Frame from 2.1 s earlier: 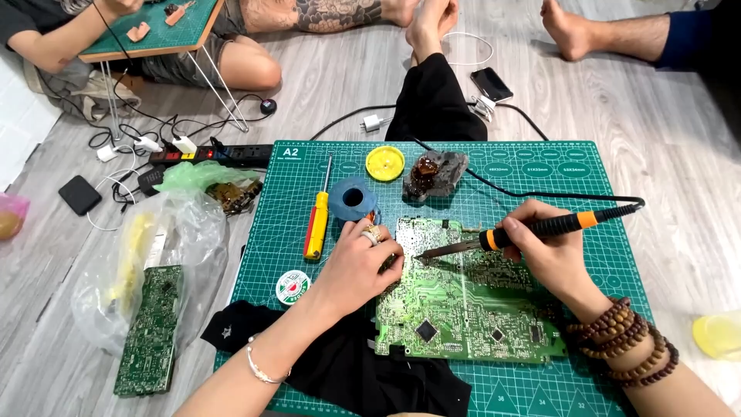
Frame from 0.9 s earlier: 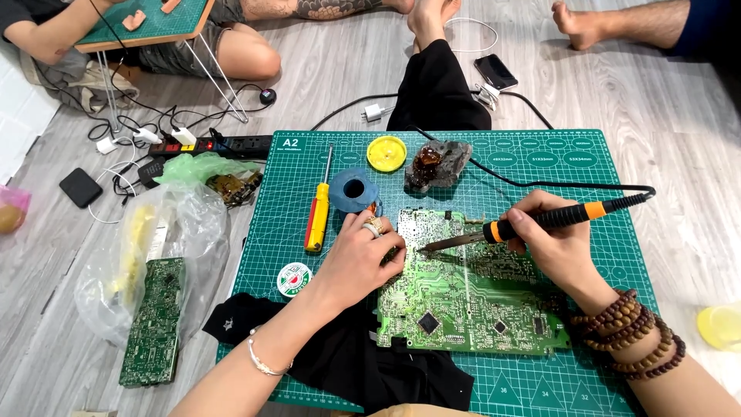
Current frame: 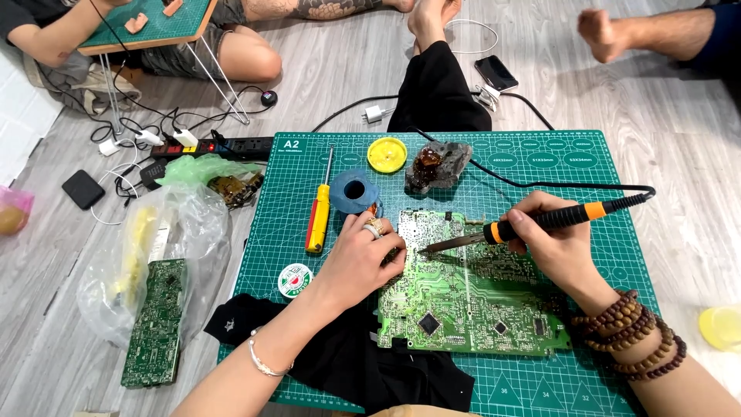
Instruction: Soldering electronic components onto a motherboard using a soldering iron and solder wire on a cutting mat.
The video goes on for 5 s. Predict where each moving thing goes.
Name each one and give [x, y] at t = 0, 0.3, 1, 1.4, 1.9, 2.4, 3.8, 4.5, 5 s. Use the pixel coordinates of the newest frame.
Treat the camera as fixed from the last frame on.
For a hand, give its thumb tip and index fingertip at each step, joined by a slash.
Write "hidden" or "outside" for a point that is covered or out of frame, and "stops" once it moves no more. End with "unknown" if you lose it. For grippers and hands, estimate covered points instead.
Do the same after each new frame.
black and orange soldering iron: [524, 226] [525, 227] [525, 226] [525, 226] [538, 214] [535, 203] [522, 205] stops
left hand: [403, 244]/[400, 252] [403, 244]/[400, 252] [403, 243]/[400, 251] [402, 244]/[399, 251] [393, 245]/[395, 248] [399, 259]/[398, 254] [407, 271]/[404, 272] [401, 257]/[399, 254] [403, 273]/[404, 266]
right hand: [509, 210]/[504, 224] [509, 211]/[504, 225] [510, 211]/[505, 225] [510, 210]/[505, 223] [526, 194]/[513, 210] [518, 198]/[510, 187] [505, 205]/[495, 187] stops

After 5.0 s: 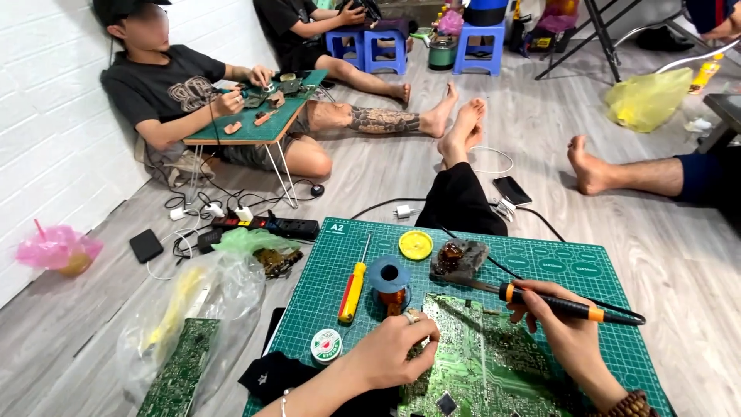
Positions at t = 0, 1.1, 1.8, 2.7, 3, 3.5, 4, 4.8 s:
black and orange soldering iron: [538, 301] [556, 303] [563, 306] [555, 311] [555, 310] [547, 305] [547, 304] [554, 306]
blue spool of wire: [390, 280] [390, 280] [390, 280] [390, 280] [390, 280] [390, 280] [390, 262] [387, 262]
left hand: [433, 351]/[434, 345] [429, 351]/[430, 346] [418, 322]/[424, 322] [417, 294]/[425, 282] [420, 301]/[429, 278] [431, 318]/[439, 311] [421, 310]/[422, 306] [426, 312]/[432, 307]
right hand: [526, 295]/[515, 283] [544, 291]/[535, 291] [554, 292]/[546, 295] [542, 294]/[528, 300] stops

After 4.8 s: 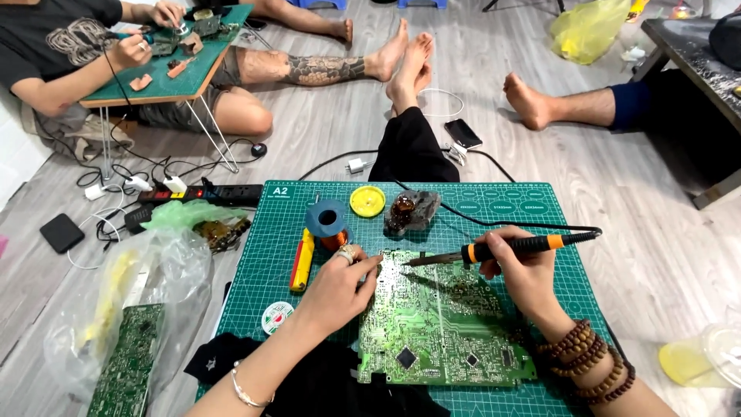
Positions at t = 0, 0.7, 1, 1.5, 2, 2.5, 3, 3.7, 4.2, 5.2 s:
black and orange soldering iron: [500, 249] [489, 255] [488, 256] [488, 257] [488, 257] [488, 258] [487, 256] [486, 259] [484, 261] [490, 257]
left hand: [375, 270]/[381, 265] [373, 270]/[374, 272] [371, 273]/[375, 275] [376, 275]/[377, 277] [376, 275]/[378, 277] [376, 278]/[377, 277] [375, 276]/[377, 277] [374, 277]/[377, 277] [371, 269]/[373, 272] [372, 269]/[364, 257]
right hand: [489, 234]/[475, 243] [477, 244]/[462, 246] [475, 245]/[460, 246] [474, 247]/[459, 249] [473, 246]/[458, 248] [474, 247]/[459, 249] [473, 246]/[459, 247] [471, 250]/[457, 252] [469, 253]/[455, 254] [475, 246]/[463, 247]

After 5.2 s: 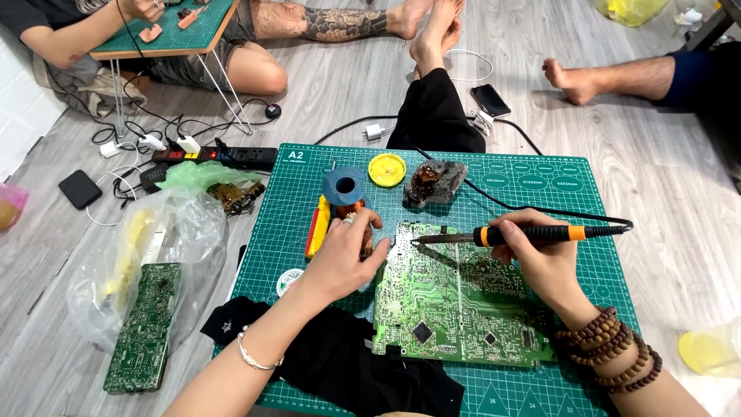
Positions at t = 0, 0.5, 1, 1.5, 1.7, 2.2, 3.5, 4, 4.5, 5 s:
left hand: [389, 242]/[381, 230] [386, 242]/[382, 233] [375, 232]/[392, 222] [390, 249]/[389, 246] [395, 254]/[393, 252] [396, 263]/[398, 259] [386, 243]/[390, 238] [383, 236]/[389, 233] [377, 235]/[385, 231] [381, 241]/[385, 238]

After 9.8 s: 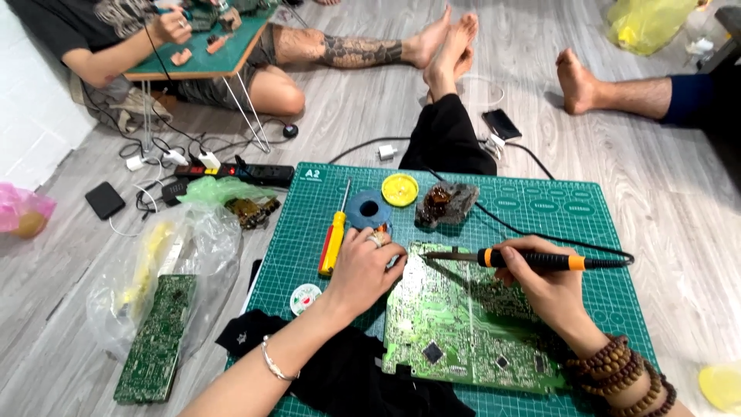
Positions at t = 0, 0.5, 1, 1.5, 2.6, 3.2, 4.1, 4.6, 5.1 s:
left hand: [404, 255]/[402, 257] [406, 255]/[404, 251] [413, 269]/[413, 264] [409, 265]/[407, 262] [399, 255]/[394, 259] [404, 258]/[401, 262] [400, 254]/[403, 252] [394, 248]/[392, 249] [399, 253]/[394, 255]

